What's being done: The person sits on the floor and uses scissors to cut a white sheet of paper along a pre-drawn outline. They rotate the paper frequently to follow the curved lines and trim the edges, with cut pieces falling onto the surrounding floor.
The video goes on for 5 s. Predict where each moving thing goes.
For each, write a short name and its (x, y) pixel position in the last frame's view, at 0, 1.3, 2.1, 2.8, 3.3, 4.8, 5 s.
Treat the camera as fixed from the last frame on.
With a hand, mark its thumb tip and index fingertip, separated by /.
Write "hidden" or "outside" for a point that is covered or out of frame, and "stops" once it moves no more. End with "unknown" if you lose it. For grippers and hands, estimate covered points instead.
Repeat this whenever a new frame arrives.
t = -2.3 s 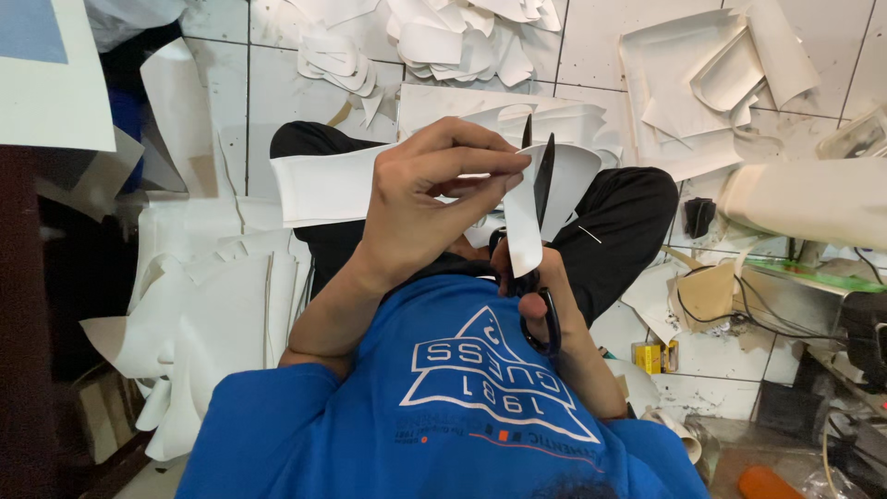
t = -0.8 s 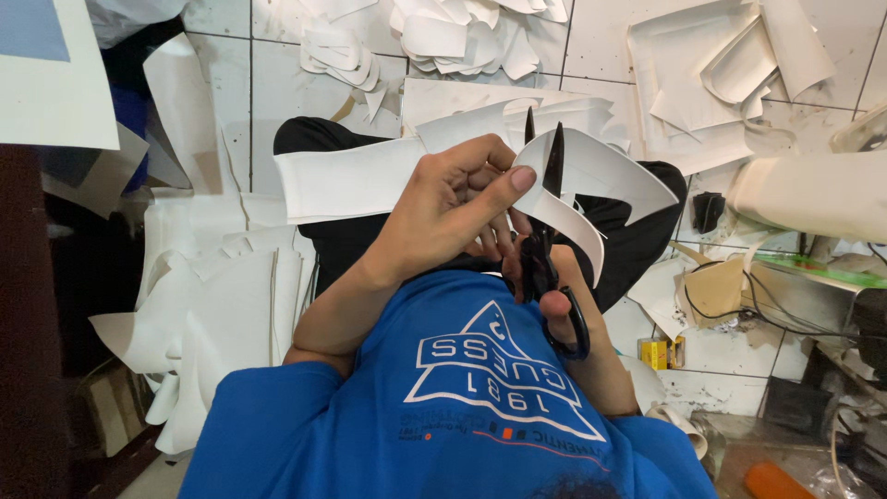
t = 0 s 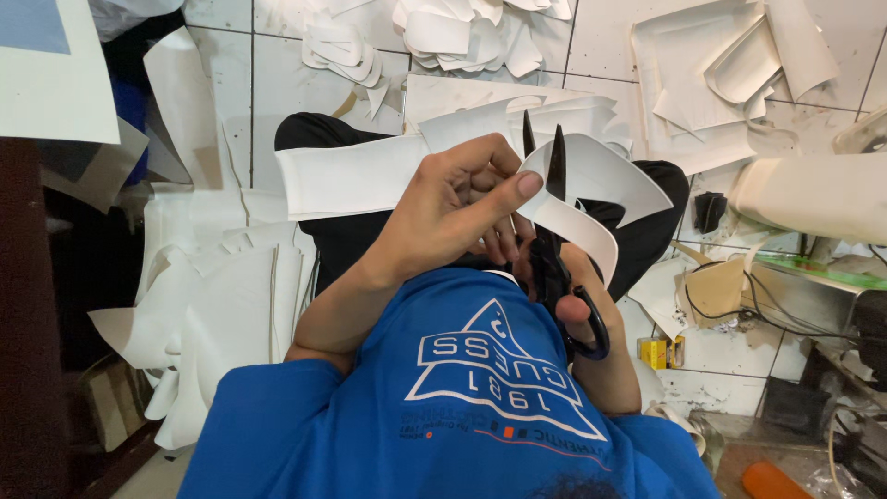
large black scissors: (547, 243) (552, 234) (556, 227) (556, 255) (559, 247) (576, 210) (573, 212)
curved white paper piece: (549, 191) (543, 172) (547, 184) (540, 191) (551, 171) (571, 179) (566, 181)
left hand: (534, 190)/(530, 203) (537, 196)/(535, 209) (526, 187)/(534, 198) (532, 180)/(512, 153) (542, 184)/(554, 133) (557, 224)/(559, 152) (553, 221)/(558, 151)
right hand: (581, 336)/(522, 304) (584, 318)/(524, 310) (596, 327)/(521, 293) (592, 326)/(546, 306) (591, 328)/(539, 303) (537, 291)/(524, 277) (527, 282)/(522, 275)

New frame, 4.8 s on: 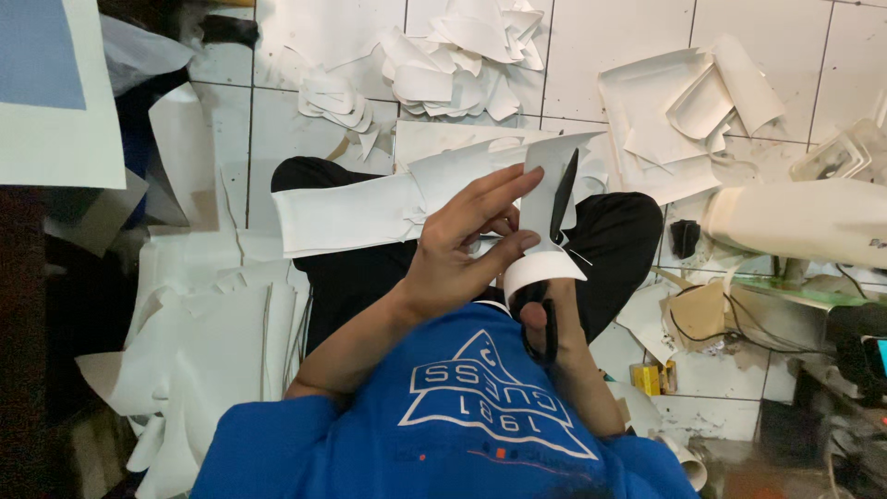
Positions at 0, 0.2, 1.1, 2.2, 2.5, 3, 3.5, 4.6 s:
large black scissors: (554, 238) (553, 241) (541, 242) (553, 237) (566, 241) (580, 245) (606, 220) (539, 249)
curved white paper piece: (543, 208) (540, 210) (525, 215) (371, 148) (339, 106) hidden hidden hidden
white paper sheet with drawn outline: (452, 169) (452, 169) (452, 169) (452, 169) (452, 169) (466, 170) (527, 240) (518, 125)
left hand: (534, 249)/(531, 185) (531, 246)/(530, 184) (505, 235)/(531, 188) (401, 188)/(395, 164) (330, 114)/(322, 101) (437, 171)/(433, 165) (504, 228)/(494, 194) (463, 150)/(464, 98)
right hand: (523, 313)/(511, 303) (514, 308)/(509, 302) (542, 311)/(510, 278) (543, 261)/(545, 287) (561, 261)/(559, 285) (560, 276)/(579, 268) (584, 280)/(580, 246) (523, 282)/(525, 252)

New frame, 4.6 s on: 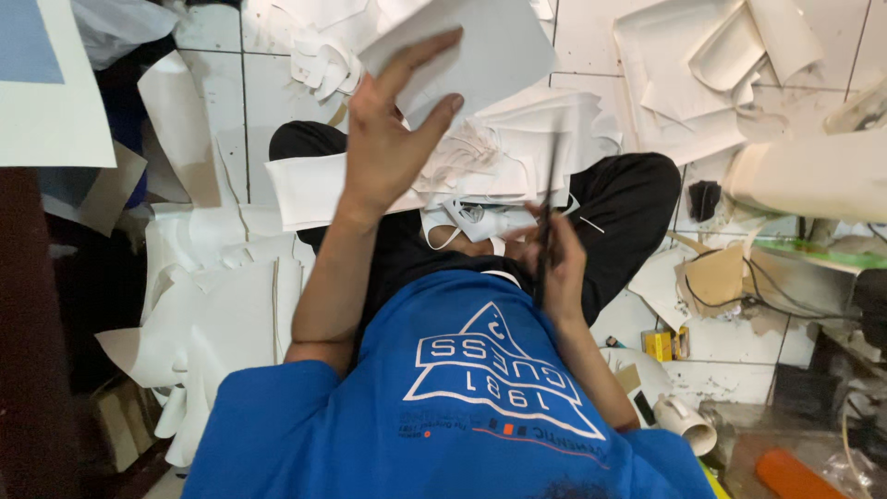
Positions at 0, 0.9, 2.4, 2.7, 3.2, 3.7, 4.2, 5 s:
large black scissors: (546, 215) (530, 240) (535, 250) (539, 250) (539, 245) (544, 238) (536, 232) (534, 235)
white paper sheet with drawn outline: (464, 55) (537, 108) (560, 151) (556, 166) (549, 163) (540, 187) (517, 191) (478, 185)
left hand: (458, 108)/(456, 47) (521, 182)/(517, 115) (535, 201)/(521, 117) (539, 214)/(530, 136) (537, 212)/(529, 116) (526, 235)/(537, 133) (520, 177)/(523, 167) (506, 167)/(508, 169)
right hand: (530, 250)/(531, 219) (530, 317)/(503, 264) (529, 320)/(511, 280) (530, 315)/(510, 272) (529, 314)/(516, 290) (546, 315)/(517, 284) (541, 309)/(501, 259) (542, 327)/(512, 293)

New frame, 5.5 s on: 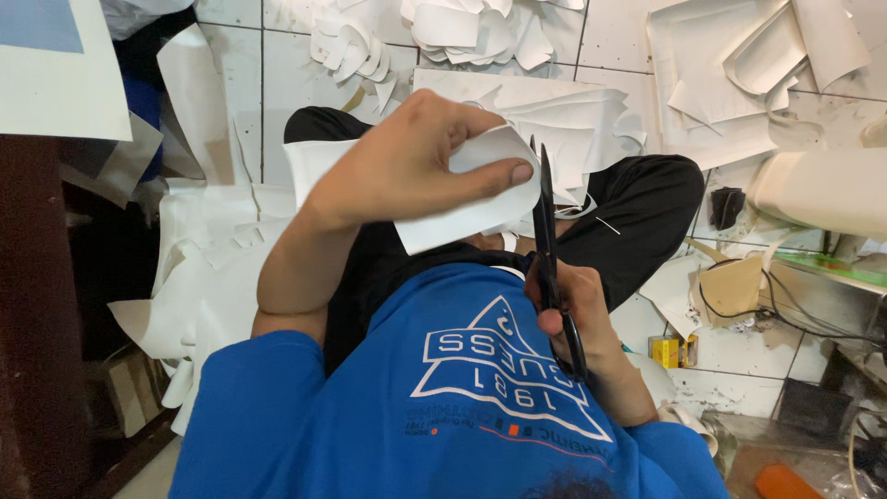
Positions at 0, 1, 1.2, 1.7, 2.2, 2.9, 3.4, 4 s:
large black scissors: (546, 249) (530, 227) (539, 221) (541, 233) (547, 236) (554, 226) (546, 224) (539, 239)
white paper sheet with drawn outline: (474, 191) (457, 140) (469, 152) (469, 154) (473, 146) (482, 142) (479, 128) (473, 113)
left hand: (529, 176)/(496, 195) (531, 196)/(528, 166) (535, 206)/(523, 169) (533, 200)/(520, 142) (528, 199)/(522, 138) (521, 209)/(533, 159) (522, 196)/(533, 140) (520, 175)/(515, 103)
right hand: (549, 334)/(538, 312) (527, 298)/(508, 280) (529, 301)/(497, 251) (532, 316)/(516, 285) (532, 315)/(521, 292) (544, 311)/(520, 277) (550, 316)/(526, 284) (538, 321)/(525, 295)

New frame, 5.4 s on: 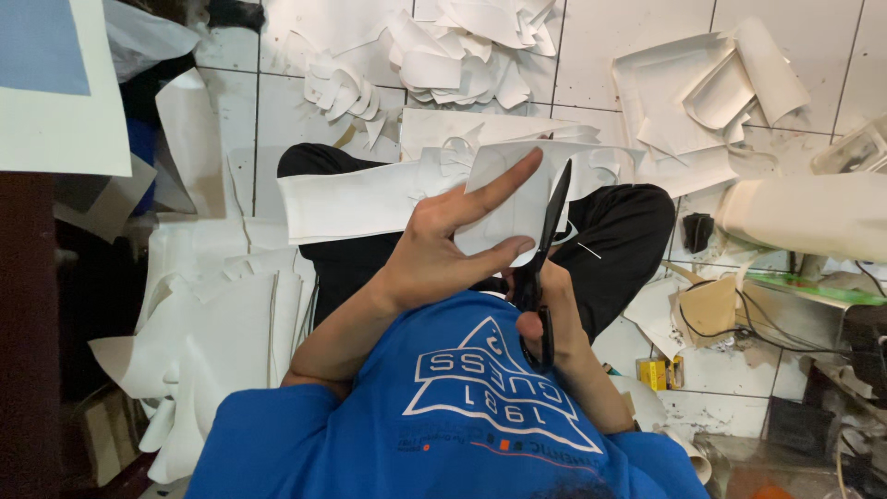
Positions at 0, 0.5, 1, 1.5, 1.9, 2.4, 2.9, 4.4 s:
large black scissors: (536, 263) (536, 258) (620, 193) (589, 205) (537, 243) (523, 253) (524, 255) (520, 263)
white paper sheet with drawn outline: (510, 201) (501, 200) (486, 263) (463, 135) (446, 119) (480, 149) (481, 152) (538, 145)
left hand: (530, 250)/(533, 172) (524, 251)/(525, 170) (496, 296)/(513, 263) (496, 180)/(474, 142) (480, 172)/(453, 128) (511, 200)/(490, 158) (513, 202)/(493, 159) (497, 216)/(506, 141)
right hand: (531, 338)/(508, 298) (515, 320)/(514, 304) (528, 266)/(553, 248) (565, 237)/(536, 203) (521, 293)/(508, 258) (520, 313)/(498, 276) (525, 322)/(503, 286) (519, 327)/(508, 311)

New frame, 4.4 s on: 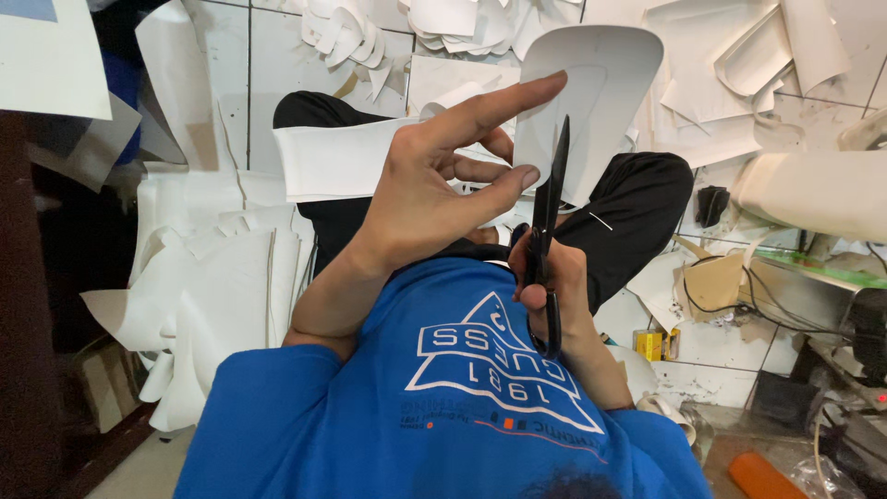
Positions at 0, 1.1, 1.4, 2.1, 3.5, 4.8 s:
white paper sheet with drawn outline: (585, 104) (572, 133) (557, 158) (565, 179) (563, 171) (580, 162)
left hand: (527, 184)/(549, 97) (530, 192)/(552, 86) (521, 149)/(537, 127) (544, 187)/(544, 147) (543, 180)/(516, 160) (550, 185)/(528, 188)
right hand: (540, 307)/(524, 285) (532, 309)/(518, 287) (537, 313)/(512, 288) (552, 310)/(515, 249) (578, 318)/(531, 295) (577, 317)/(527, 287)

